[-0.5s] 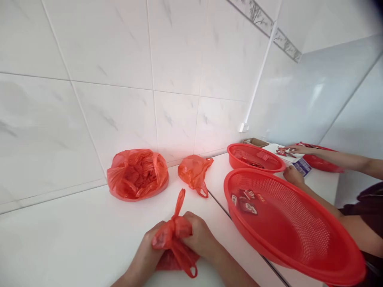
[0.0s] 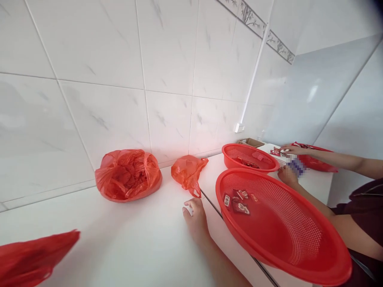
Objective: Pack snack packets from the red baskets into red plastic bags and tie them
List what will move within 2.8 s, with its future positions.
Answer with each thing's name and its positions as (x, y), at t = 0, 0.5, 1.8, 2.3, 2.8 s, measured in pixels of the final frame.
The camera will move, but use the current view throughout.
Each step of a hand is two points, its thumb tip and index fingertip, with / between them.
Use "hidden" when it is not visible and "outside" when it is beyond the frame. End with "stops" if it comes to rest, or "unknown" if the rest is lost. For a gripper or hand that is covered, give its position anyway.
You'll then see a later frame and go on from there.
red plastic bag: (88, 260) outside stops
red plastic bag: (188, 171) (184, 176) (168, 215) (168, 233) (167, 249)
right hand: (186, 209)/(184, 205) (187, 205)/(183, 195) unknown

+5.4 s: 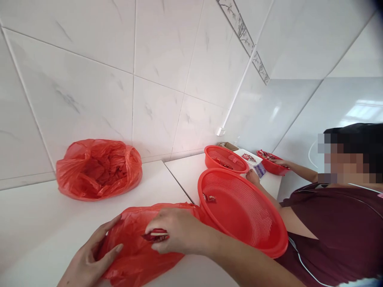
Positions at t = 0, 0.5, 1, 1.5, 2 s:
red plastic bag: (144, 251) (156, 239) (160, 239) (152, 240) (156, 239)
handful of red snack packets: (156, 236) (148, 232) stops
small red snack packet: (210, 199) (206, 197) (209, 181) (164, 238) hidden
right hand: (154, 252)/(147, 242) (207, 200)/(209, 198) (211, 184)/(202, 181) (186, 203)/(181, 191) (191, 202)/(195, 209)

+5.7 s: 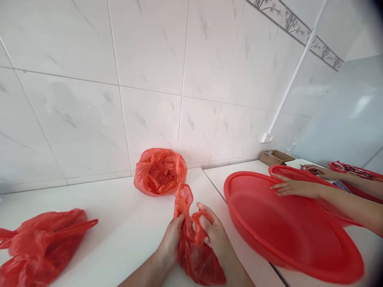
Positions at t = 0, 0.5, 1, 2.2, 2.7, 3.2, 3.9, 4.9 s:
red plastic bag: (197, 249) (204, 255) (200, 250) (205, 252) (210, 254) (214, 257) (118, 233) (57, 235)
left hand: (191, 216)/(190, 221) (204, 231)/(199, 208) (190, 210)/(191, 222) (197, 227)/(199, 234) (198, 232)/(201, 238) outside/(210, 284) (99, 256)/(119, 241) (229, 186)/(240, 179)
right hand: (199, 216)/(197, 204) (201, 213)/(203, 229) (210, 213)/(195, 222) (202, 234)/(200, 216) (210, 225)/(202, 214) (217, 209)/(213, 205) (215, 213)/(213, 211) (229, 204)/(244, 192)

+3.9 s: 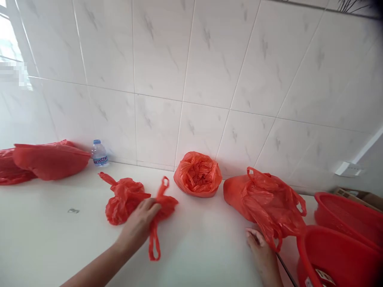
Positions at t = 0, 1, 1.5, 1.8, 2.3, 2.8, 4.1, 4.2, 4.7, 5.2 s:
red plastic bag: (162, 209) (127, 195) stops
red plastic bag: hidden hidden hidden (263, 223) (243, 219) (230, 253) (222, 273) (225, 274) (227, 274) (244, 275)
bundle of red plastic bags: (263, 201) (269, 195) (255, 197) (254, 199) (249, 193) (245, 189) (248, 187) stops
left hand: (153, 217)/(164, 213) (272, 205)/(288, 204) (255, 213)/(254, 183) (251, 192)/(247, 182) (247, 187)/(244, 181) (244, 183)/(241, 177) (213, 229)/(209, 227) (210, 226)/(206, 226) (204, 217)/(202, 216) outside
right hand: (249, 233)/(246, 231) (269, 227)/(292, 221) (259, 222)/(268, 218) (270, 229)/(274, 246) (234, 247)/(246, 259) (207, 253)/(215, 270) (243, 238)/(242, 236) (249, 237)/(248, 235) outside outside

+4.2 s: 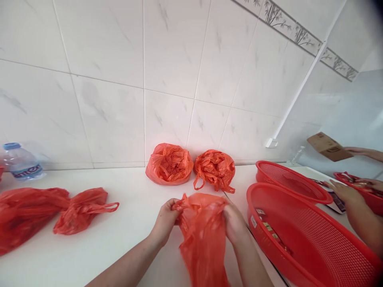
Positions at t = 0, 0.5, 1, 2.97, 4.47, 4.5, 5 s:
red plastic bag: (202, 238) (204, 237) (216, 232) (224, 247) (225, 241) (225, 241) (226, 245)
handful of gold and red snack packets: (270, 230) (270, 230) (270, 230) hidden (212, 241) stops
handful of red snack packets: hidden hidden hidden hidden (267, 210) (266, 209) (226, 266)
left hand: (187, 207)/(183, 208) (181, 200)/(179, 201) (207, 249)/(212, 256) (190, 219)/(190, 211) unknown
right hand: (218, 204)/(217, 203) (214, 258)/(204, 253) (206, 261)/(200, 268) unknown

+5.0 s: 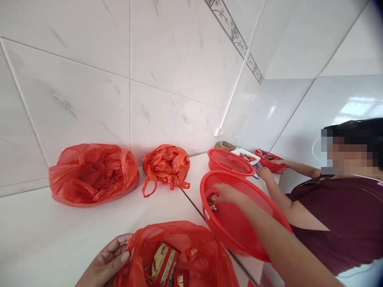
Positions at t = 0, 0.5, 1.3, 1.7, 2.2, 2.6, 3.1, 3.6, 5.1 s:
red plastic bag: (179, 263) (179, 270) (178, 278) (177, 286) outside outside (140, 274) (147, 269) (142, 265)
small red and white snack packet: (213, 201) (214, 191) (194, 258) (194, 258) hidden hidden hidden hidden hidden
right hand: (216, 202)/(214, 193) (216, 195)/(214, 194) (217, 262)/(218, 269) (227, 235)/(232, 248) (227, 194)/(224, 209) (144, 228)/(143, 224) (162, 195)/(148, 210) (158, 218)/(156, 207) (148, 275)/(151, 232)

